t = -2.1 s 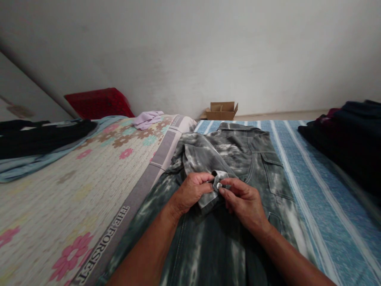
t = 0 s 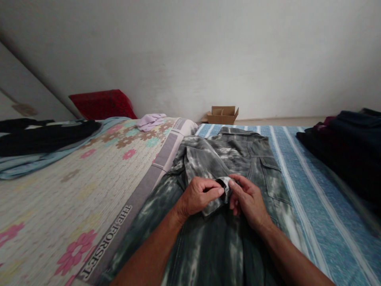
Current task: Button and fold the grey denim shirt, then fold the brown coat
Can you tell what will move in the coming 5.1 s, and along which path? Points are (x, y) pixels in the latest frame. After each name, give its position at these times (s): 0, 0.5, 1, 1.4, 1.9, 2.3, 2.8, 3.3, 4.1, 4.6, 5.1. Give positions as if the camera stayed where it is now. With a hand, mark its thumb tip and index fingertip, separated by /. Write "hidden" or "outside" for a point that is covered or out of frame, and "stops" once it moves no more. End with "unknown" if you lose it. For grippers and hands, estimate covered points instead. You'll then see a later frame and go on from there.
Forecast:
left hand: (223, 190)/(223, 199) (220, 183)/(209, 197) (213, 174)/(204, 187) (204, 168)/(204, 177) (201, 166)/(200, 175) (201, 167)/(200, 176) (201, 167)/(200, 176) (202, 169)/(201, 177) (208, 173)/(206, 181) (209, 178)/(206, 175) (212, 190)/(208, 192)
right hand: (230, 180)/(226, 178) (230, 180)/(230, 186) (229, 180)/(228, 179) (227, 183)/(226, 178) (226, 184)/(226, 181) (226, 184)/(226, 183) (226, 184)/(227, 183) (226, 184)/(227, 183) (228, 183)/(230, 185) stops

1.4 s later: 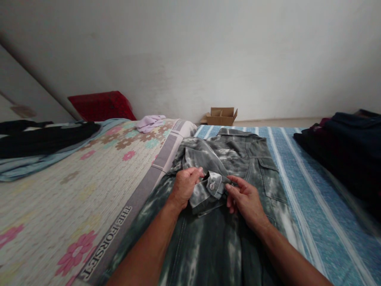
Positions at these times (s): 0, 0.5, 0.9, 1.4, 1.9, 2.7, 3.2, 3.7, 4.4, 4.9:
left hand: (203, 169)/(203, 178) (200, 167)/(199, 176) (200, 168)/(199, 176) (200, 168)/(199, 177) (201, 169)/(201, 178) (207, 174)/(205, 181) (208, 179)/(205, 176) (211, 190)/(207, 192) (162, 154)/(166, 152) unknown
right hand: (225, 183)/(225, 179) (224, 184)/(225, 181) (224, 185)/(225, 183) (225, 185)/(225, 184) (224, 184)/(226, 184) (226, 183)/(229, 185) (227, 183)/(230, 185) (227, 183)/(230, 185) (229, 181)/(230, 179) (232, 184)/(233, 182)

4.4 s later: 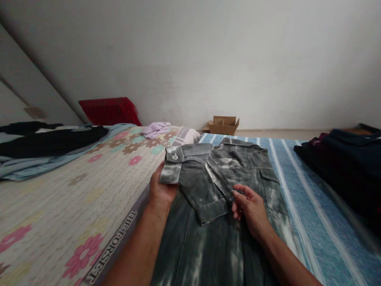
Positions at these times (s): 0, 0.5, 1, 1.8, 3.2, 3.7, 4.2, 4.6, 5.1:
right hand: (233, 190)/(234, 188) (236, 193)/(236, 191) (237, 196)/(235, 191) (237, 196)/(235, 192) (233, 198)/(232, 191) (233, 203)/(228, 188) (236, 191)/(230, 194) (236, 191)/(231, 196) (236, 191)/(233, 197)

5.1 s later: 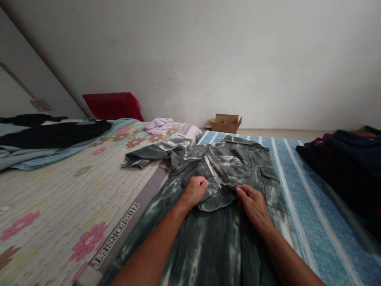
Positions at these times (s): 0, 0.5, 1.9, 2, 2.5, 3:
grey tie-dye denim shirt: (214, 214) (214, 214) (213, 202) (212, 201) stops
left hand: (207, 183)/(206, 191) (207, 184)/(208, 191) (225, 211)/(229, 185) (224, 208)/(228, 186) (224, 203)/(227, 185) (221, 199)/(226, 184)
right hand: (236, 187)/(233, 193) (236, 188)/(234, 194) (227, 191)/(226, 198) (228, 190)/(226, 198) stops

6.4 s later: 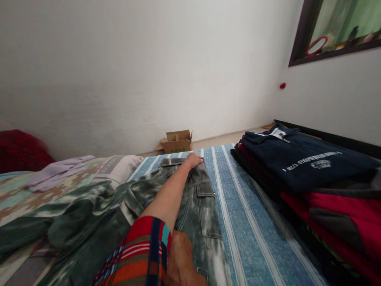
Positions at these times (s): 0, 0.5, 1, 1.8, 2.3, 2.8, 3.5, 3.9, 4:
grey tie-dye denim shirt: (146, 242) (145, 245) (140, 247) (143, 249) (142, 249) (142, 252) (143, 259) (140, 266) (139, 269)
right hand: (148, 250)/(154, 257) (155, 245)/(150, 248) (159, 248)/(152, 249) (159, 248)/(150, 245) (159, 247)/(150, 245) unknown

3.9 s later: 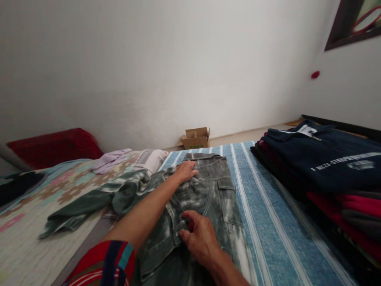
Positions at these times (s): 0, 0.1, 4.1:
grey tie-dye denim shirt: (173, 234) (173, 236) (155, 251)
left hand: (196, 172)/(195, 170) (192, 176)/(192, 172) (116, 203)/(121, 209)
right hand: (182, 235)/(179, 218) (181, 236)/(179, 219) (172, 248)/(178, 219)

